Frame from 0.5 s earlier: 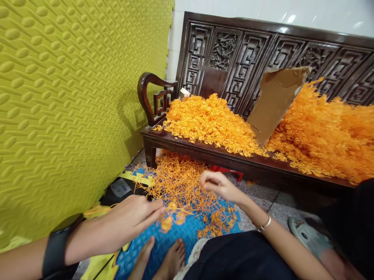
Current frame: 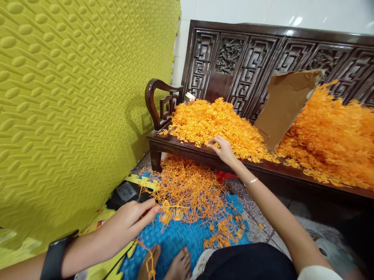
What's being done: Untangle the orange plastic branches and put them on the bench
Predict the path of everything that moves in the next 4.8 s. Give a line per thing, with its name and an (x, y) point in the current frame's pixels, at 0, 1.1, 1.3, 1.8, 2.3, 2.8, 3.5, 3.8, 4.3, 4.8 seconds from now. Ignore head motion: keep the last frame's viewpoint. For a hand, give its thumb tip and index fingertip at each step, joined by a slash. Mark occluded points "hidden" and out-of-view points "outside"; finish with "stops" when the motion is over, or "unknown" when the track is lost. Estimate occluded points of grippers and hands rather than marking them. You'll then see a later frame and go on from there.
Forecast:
orange plastic branch with long stems: (164, 210) (178, 207) (167, 204) (152, 202) (170, 206) (177, 201) (185, 197) (185, 197) (168, 203) (167, 207)
small orange plastic leaf: hidden (201, 196) (227, 169) (216, 140) hidden hidden hidden hidden hidden hidden
left hand: (159, 210)/(153, 223) (178, 206)/(171, 222) (162, 209)/(159, 220) (149, 201)/(142, 214) (170, 203)/(157, 218) (180, 206)/(170, 219) (186, 200)/(175, 212) (185, 200)/(174, 211) (170, 205)/(158, 216) (165, 209)/(159, 222)
right hand: (207, 145)/(209, 147) (199, 201)/(203, 203) (227, 173)/(227, 176) (212, 138)/(216, 139) (196, 159)/(192, 164) (190, 197)/(188, 195) (199, 188)/(200, 189) (201, 187)/(200, 187) (223, 166)/(222, 167) (210, 135)/(213, 136)

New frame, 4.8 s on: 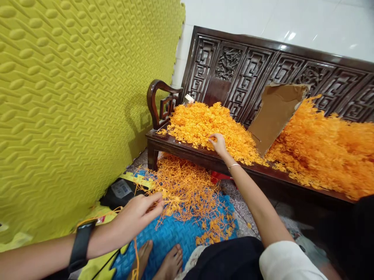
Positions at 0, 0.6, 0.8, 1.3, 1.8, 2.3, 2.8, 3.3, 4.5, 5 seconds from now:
orange plastic branch with long stems: (166, 202) (164, 213) (175, 229) (174, 201) (179, 191) (166, 197) (166, 192) (174, 188) hidden (195, 183)
left hand: (164, 204)/(157, 215) (171, 227)/(162, 229) (167, 227)/(166, 231) (166, 210)/(169, 212) (169, 200)/(165, 210) (162, 202)/(156, 208) (161, 195)/(157, 203) (171, 190)/(168, 199) unknown
right hand: (208, 137)/(210, 138) (179, 214)/(166, 208) (183, 228)/(176, 225) (193, 190)/(197, 191) (206, 173)/(209, 174) (213, 141)/(217, 142) (212, 136)/(212, 137) (189, 184)/(185, 184) (172, 264)/(160, 206) outside/(114, 254)

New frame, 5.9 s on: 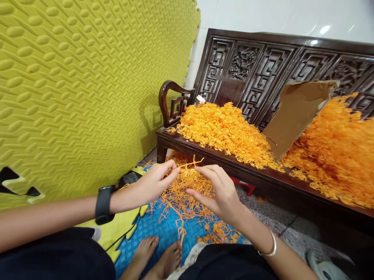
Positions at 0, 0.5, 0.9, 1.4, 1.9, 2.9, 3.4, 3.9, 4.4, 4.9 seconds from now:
orange plastic branch with long stems: (181, 170) (185, 184) (187, 185) (162, 193) (147, 189) (183, 168) (177, 170) (181, 171) (165, 174) (178, 167)
small orange plastic leaf: hidden hidden hidden hidden hidden (195, 166) (191, 170) (217, 152) hidden hidden
left hand: (181, 169)/(176, 179) (185, 182)/(177, 191) (182, 189)/(174, 198) (159, 191)/(153, 199) (145, 187)/(143, 196) (181, 172)/(176, 181) (175, 173)/(168, 181) (178, 172)/(173, 180) (162, 176)/(158, 185) (175, 170)/(170, 179)
right hand: (191, 192)/(195, 171) (198, 190)/(200, 183) (207, 177)/(210, 179) (212, 151)/(216, 149) (184, 123)/(184, 119) (195, 173)/(196, 160) (196, 169)/(193, 160) (221, 153)/(224, 150) (222, 126)/(225, 128) (210, 151)/(210, 151)

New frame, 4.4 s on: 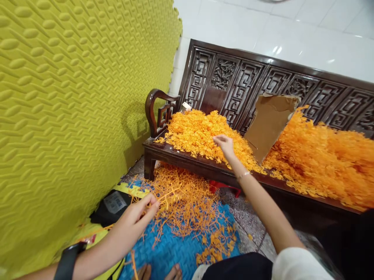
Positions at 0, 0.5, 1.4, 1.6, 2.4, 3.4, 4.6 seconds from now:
orange plastic branch with long stems: (162, 199) (177, 190) (191, 196) (191, 195) (148, 198) (171, 203) (175, 231)
left hand: (160, 203)/(155, 214) (174, 195)/(170, 205) (192, 201)/(187, 211) (192, 202)/(187, 212) (156, 197)/(149, 207) (175, 192)/(173, 204) (173, 239)/(156, 252)
right hand: (213, 136)/(215, 138) (204, 162)/(204, 162) (210, 183)/(211, 184) (215, 180)/(218, 179) (219, 122)/(220, 117) (186, 207)/(183, 197) (208, 218)/(217, 220)

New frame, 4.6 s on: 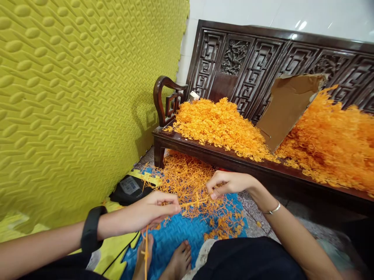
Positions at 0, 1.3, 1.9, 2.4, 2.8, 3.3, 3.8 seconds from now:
orange plastic branch with long stems: (184, 205) (201, 161) hidden hidden hidden hidden hidden
orange plastic branch with leaves: (226, 223) (226, 223) (226, 223) (243, 201) (261, 177) (269, 149) (281, 151)
left hand: (181, 209)/(167, 219) (192, 183)/(196, 161) (210, 180)/(214, 181) (211, 193)/(222, 188) (212, 176)/(205, 171) (217, 172)/(215, 166) (181, 212)/(184, 205)
right hand: (215, 196)/(224, 199) (219, 157)/(218, 157) (258, 233)/(260, 232) unknown

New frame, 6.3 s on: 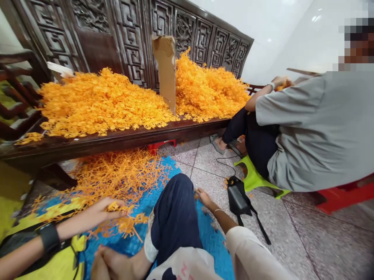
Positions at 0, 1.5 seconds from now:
orange plastic branch with leaves: (124, 219) (142, 205)
left hand: (128, 211)/(127, 211) (151, 198)/(148, 195)
right hand: (194, 196)/(194, 192) (206, 196)/(206, 198)

